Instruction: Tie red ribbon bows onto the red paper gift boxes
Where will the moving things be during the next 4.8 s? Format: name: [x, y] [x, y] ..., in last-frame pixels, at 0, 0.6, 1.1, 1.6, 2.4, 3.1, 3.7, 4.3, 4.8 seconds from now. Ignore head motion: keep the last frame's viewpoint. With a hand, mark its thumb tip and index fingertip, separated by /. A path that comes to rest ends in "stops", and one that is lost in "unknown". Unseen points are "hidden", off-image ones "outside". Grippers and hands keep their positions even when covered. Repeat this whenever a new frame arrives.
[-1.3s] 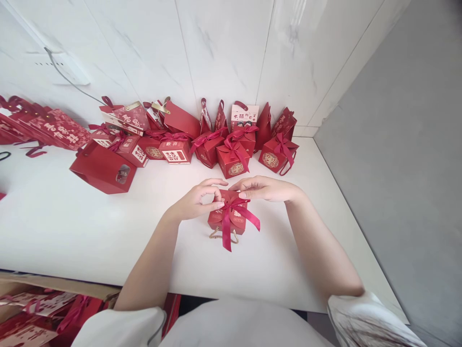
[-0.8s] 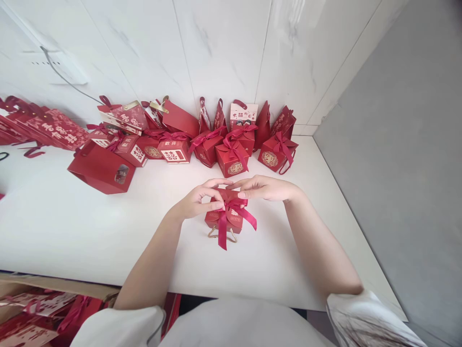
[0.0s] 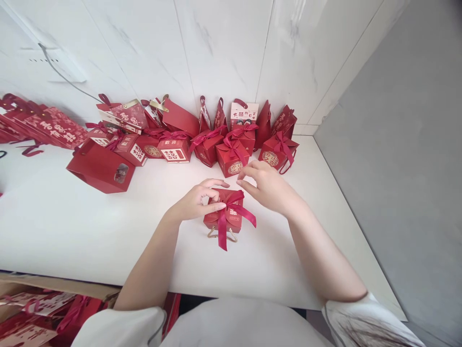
right hand: [238, 184]/[239, 189] [231, 233]/[223, 219] [226, 243]/[222, 247] [241, 194]/[244, 202] [236, 198]/[233, 199] [238, 212]/[240, 209] [230, 196]/[232, 198] stops

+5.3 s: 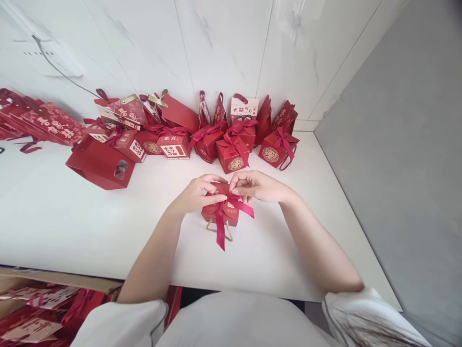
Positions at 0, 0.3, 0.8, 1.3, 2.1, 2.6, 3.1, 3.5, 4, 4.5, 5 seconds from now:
left hand: [227, 199]/[208, 204] [227, 194]/[216, 204] [228, 194]/[210, 203] [216, 189]/[210, 204] [223, 197]/[213, 205] [231, 194]/[211, 202] [230, 201]/[207, 204] [226, 190]/[223, 200] [228, 199]/[223, 199] [227, 197]/[222, 195] [214, 193]/[210, 195]
right hand: [234, 193]/[232, 193] [235, 189]/[233, 190] [237, 186]/[237, 185] [238, 189]/[236, 191] [238, 188]/[239, 190] [239, 191]/[240, 188] [236, 189]/[240, 186] [236, 185]/[235, 181] [244, 202]/[256, 203] [246, 214]/[255, 214] [236, 185]/[234, 185]

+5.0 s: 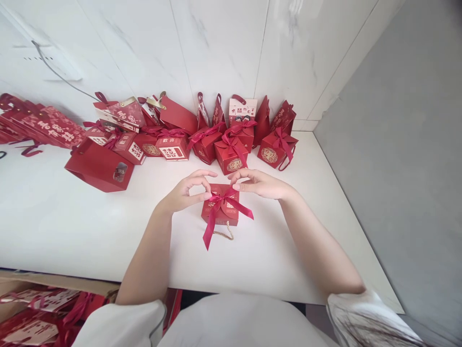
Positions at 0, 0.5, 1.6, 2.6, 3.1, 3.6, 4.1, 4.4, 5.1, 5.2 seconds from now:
left hand: [212, 195]/[208, 197] [218, 192]/[205, 199] [226, 196]/[204, 200] [218, 185]/[213, 195] [226, 195]/[220, 190] [224, 190]/[219, 191] [212, 188]/[211, 190] [216, 193]/[206, 198] [218, 193]/[205, 203] [218, 193]/[205, 203]
right hand: [234, 187]/[232, 187] [231, 194]/[243, 200] [225, 189]/[233, 198] [232, 180]/[230, 186] [238, 209]/[250, 212] [250, 217]/[257, 216] [238, 176]/[233, 179] [231, 187]/[233, 193] [233, 189]/[240, 198] [233, 189]/[243, 198]

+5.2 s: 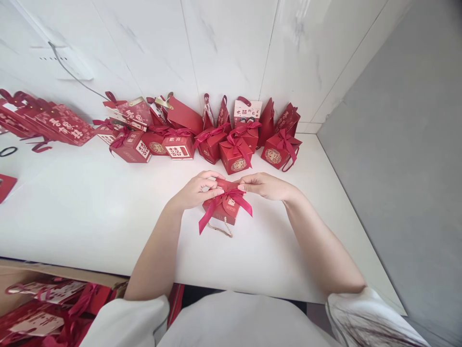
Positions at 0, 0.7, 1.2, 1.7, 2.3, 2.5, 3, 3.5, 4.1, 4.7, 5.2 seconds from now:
red gift box with ribbon bow and gold rope handle: [223, 201] [223, 203] [222, 200] [223, 201] [223, 197] [223, 196] [223, 200] [230, 195] [236, 191] [240, 188] [245, 177]
left hand: [224, 190]/[211, 200] [223, 191]/[210, 201] [227, 189]/[218, 199] [223, 182]/[224, 191] [229, 193]/[213, 195] [229, 193]/[216, 195] [220, 194]/[220, 179] unknown
right hand: [239, 186]/[248, 196] [241, 190]/[254, 195] [239, 178]/[234, 190] [240, 169]/[239, 170] [213, 213]/[213, 220] [217, 214]/[218, 225] [220, 221]/[215, 209] [251, 211]/[246, 175] [255, 205]/[244, 181] [248, 204]/[256, 170] [249, 199]/[260, 169]

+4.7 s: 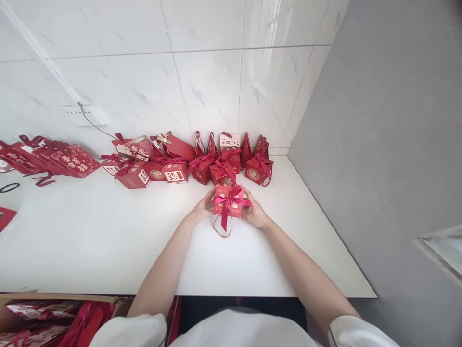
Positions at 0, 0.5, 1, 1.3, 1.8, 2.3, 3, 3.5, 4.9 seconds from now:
red gift box with ribbon bow and gold rope handle: [228, 201] [232, 193] stops
left hand: [222, 213]/[221, 186] [221, 205]/[220, 188] [219, 196]/[219, 185] [219, 196]/[220, 186] [219, 196]/[221, 187] [215, 194]/[224, 192] [218, 199]/[222, 190] [217, 197]/[223, 189] [217, 196]/[224, 196]
right hand: [236, 214]/[240, 186] [236, 209]/[243, 185] [243, 199]/[239, 191] stops

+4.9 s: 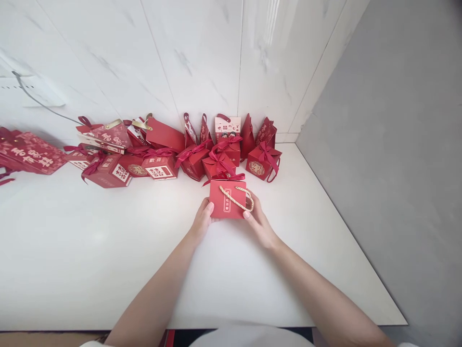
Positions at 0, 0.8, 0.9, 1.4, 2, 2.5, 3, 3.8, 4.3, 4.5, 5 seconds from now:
red gift box with ribbon bow and gold rope handle: [228, 199] [227, 198] [227, 198] [229, 198] [230, 201] [230, 199] [228, 201] [216, 198] [216, 198] [227, 205] [233, 194]
left hand: [212, 201]/[220, 198] [211, 200]/[218, 195] [211, 200]/[219, 196] [212, 200]/[220, 197] [217, 210]/[221, 195] [216, 207]/[220, 198] [212, 207]/[218, 194] [195, 194]/[223, 194] [196, 195]/[223, 194] [201, 196]/[217, 191] [212, 209]/[222, 196]
right hand: [247, 208]/[246, 189] [244, 212]/[241, 189] [241, 214]/[241, 190] [241, 216]/[244, 191] [242, 218]/[245, 191] [242, 217]/[243, 190] [245, 217]/[242, 191] [236, 232]/[239, 200] [235, 233]/[241, 199] [236, 231]/[256, 192] [241, 217]/[253, 183]

